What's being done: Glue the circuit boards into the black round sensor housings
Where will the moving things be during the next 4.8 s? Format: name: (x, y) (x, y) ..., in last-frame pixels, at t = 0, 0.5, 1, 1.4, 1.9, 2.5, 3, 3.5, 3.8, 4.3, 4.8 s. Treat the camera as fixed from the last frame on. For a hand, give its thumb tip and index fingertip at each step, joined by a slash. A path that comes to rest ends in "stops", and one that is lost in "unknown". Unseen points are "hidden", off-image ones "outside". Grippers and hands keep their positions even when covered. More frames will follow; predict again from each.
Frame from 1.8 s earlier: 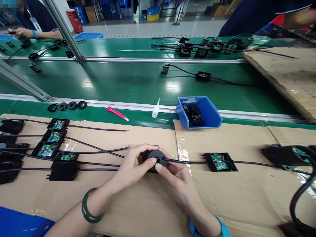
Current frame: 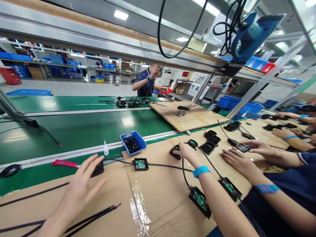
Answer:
black round sensor housing with cable and driver box: (159, 167) (132, 183) (102, 216) (94, 226) (97, 216) (98, 222) outside outside outside outside outside
small white glue bottle: (106, 149) (106, 149) (106, 149) (106, 149) (105, 148) (128, 214) (129, 201) (137, 210) (134, 215) (121, 219) (116, 225)
left hand: (104, 176)/(102, 158) (139, 184)/(132, 169) (104, 208)/(108, 209) (99, 215)/(98, 220) outside/(102, 205) (99, 235)/(97, 211) outside/(105, 230) outside/(107, 225) outside/(107, 225) outside/(108, 225) outside/(109, 225)

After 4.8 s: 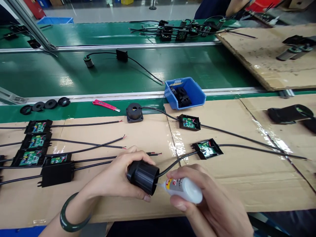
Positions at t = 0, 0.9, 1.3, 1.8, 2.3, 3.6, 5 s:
black round sensor housing with cable and driver box: (144, 176) (143, 173) (143, 173) (143, 173) (143, 173) (152, 174) (154, 175)
small white glue bottle: (184, 189) (213, 171) (204, 173) (200, 190) (194, 192) (194, 194) (188, 193)
left hand: (155, 201)/(155, 170) (154, 199)/(154, 164) (155, 198)/(153, 163) (153, 196)/(154, 165) (153, 197)/(155, 166) (163, 209)/(152, 164) (161, 208)/(153, 165)
right hand: (170, 195)/(168, 176) (225, 173)/(211, 162) (204, 170)/(204, 159) (185, 187)/(187, 176) (178, 190)/(179, 180) (177, 189)/(193, 193) (172, 188)/(182, 188)

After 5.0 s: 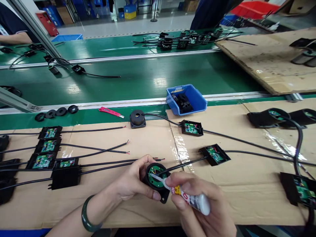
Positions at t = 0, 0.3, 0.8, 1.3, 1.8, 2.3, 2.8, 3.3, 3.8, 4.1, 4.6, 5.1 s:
black round sensor housing with cable and driver box: (156, 179) (153, 175) (150, 172) (150, 173) (150, 172) (156, 176) (159, 181) (157, 181) (160, 189) (160, 189) (159, 184) (159, 181)
small white glue bottle: (188, 196) (223, 181) (193, 171) (182, 180) (182, 176) (187, 104) (153, 104) stops
black plastic ring cap: hidden hidden hidden hidden hidden hidden hidden hidden (172, 129) (161, 180) (154, 182) (159, 181)
left hand: (163, 212)/(155, 170) (163, 200)/(158, 164) (160, 195)/(159, 161) (160, 197)/(159, 162) (159, 194)/(158, 160) (162, 191)/(161, 165) (169, 201)/(164, 171) (172, 212)/(165, 168) (146, 159)/(147, 141) (166, 193)/(163, 165) (155, 191)/(159, 174) (156, 190)/(165, 185)
right hand: (174, 192)/(183, 192) (217, 179)/(223, 174) (187, 173)/(191, 168) (176, 183)/(177, 179) (176, 179)/(177, 173) (178, 109)/(180, 101) (146, 103)/(149, 101) (172, 98)/(175, 96) (182, 125)/(175, 135) (169, 184)/(163, 193) (178, 187)/(178, 183) (182, 180)/(177, 180)

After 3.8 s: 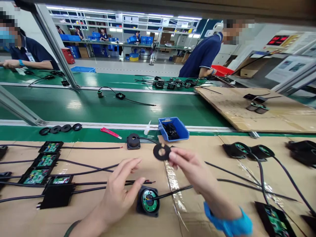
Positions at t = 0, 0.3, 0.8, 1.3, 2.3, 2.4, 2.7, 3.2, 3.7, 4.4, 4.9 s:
black round sensor housing with cable and driver box: (149, 201) (149, 201) (150, 203) (150, 202) (151, 199) (150, 198) (151, 199) (150, 201) (151, 203) (146, 200) (148, 195)
black plastic ring cap: (162, 152) (151, 194) (146, 201) (150, 201) (151, 198) (150, 198) (151, 199) (149, 200) (150, 202) (148, 201) (148, 195)
left hand: (140, 176)/(142, 160) (155, 205)/(153, 179) (146, 212)/(150, 193) (147, 210)/(155, 204) (150, 211)/(160, 209) (150, 210)/(158, 210) (155, 208)/(154, 215) (151, 210)/(157, 210) (152, 209)/(155, 207) (152, 220)/(146, 175) (144, 219)/(149, 216)
right hand: (168, 150)/(164, 157) (157, 198)/(152, 207) (167, 208)/(167, 204) (170, 202)/(166, 201) (173, 202)/(168, 203) (173, 202)/(167, 202) (177, 208)/(171, 204) (158, 206)/(151, 191) (160, 211)/(157, 203) (158, 217)/(150, 207) (158, 218)/(149, 210)

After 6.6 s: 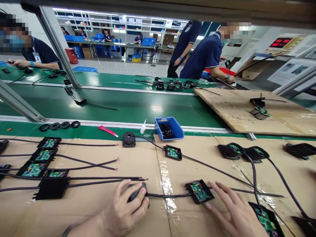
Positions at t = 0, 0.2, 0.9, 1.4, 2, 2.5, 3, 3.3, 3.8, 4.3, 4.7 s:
black round sensor housing with cable and driver box: (138, 195) (140, 197) (128, 154) (128, 150) (129, 151) stops
black round sensor housing with cable and driver box: (231, 151) (231, 151) (231, 151) (231, 151) (232, 147) (162, 183) (127, 187) (126, 213) (127, 197) (130, 204) (131, 213)
small white glue bottle: (143, 128) (143, 128) (143, 128) (143, 128) (143, 128) (143, 128) (143, 128) (143, 128) (143, 128) (176, 200) (177, 205)
black plastic ring cap: (138, 194) (140, 197) (127, 153) (128, 148) stops
left hand: (142, 203)/(147, 202) (142, 201)/(147, 203) (131, 159)/(130, 158) (130, 155)/(131, 153) (131, 157)/(130, 151) (175, 194)/(163, 168) (128, 195)/(136, 182) (133, 204)/(136, 202) (125, 206)/(134, 184) (137, 228)/(135, 191) (133, 222)/(135, 199)
right hand: (210, 201)/(208, 183) (210, 197)/(204, 184) (197, 174)/(195, 169) (190, 166)/(187, 159) (230, 143)/(235, 140) (176, 203)/(177, 172) (209, 225)/(214, 200) (179, 188)/(175, 174) (139, 124)/(140, 125) (179, 199)/(174, 192) (181, 201)/(172, 193)

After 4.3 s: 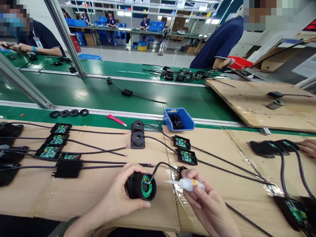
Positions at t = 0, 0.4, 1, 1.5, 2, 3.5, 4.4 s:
black round sensor housing with cable and driver box: (142, 186) (143, 193) (145, 191) (145, 192) (145, 191) (149, 195) (138, 182)
small white glue bottle: (190, 184) (190, 189) (186, 193) (177, 196) (180, 200) (172, 200) (153, 115)
left hand: (150, 206)/(146, 175) (144, 202)/(146, 182) (142, 196)/(148, 184) (140, 196)/(148, 184) (141, 196)/(148, 182) (165, 217)/(151, 191) (144, 190)/(139, 172)
right hand: (193, 183)/(187, 177) (194, 185)/(183, 178) (176, 194)/(176, 186) (167, 196)/(169, 190) (173, 201)/(173, 194) (165, 201)/(166, 190) (149, 112)/(151, 112)

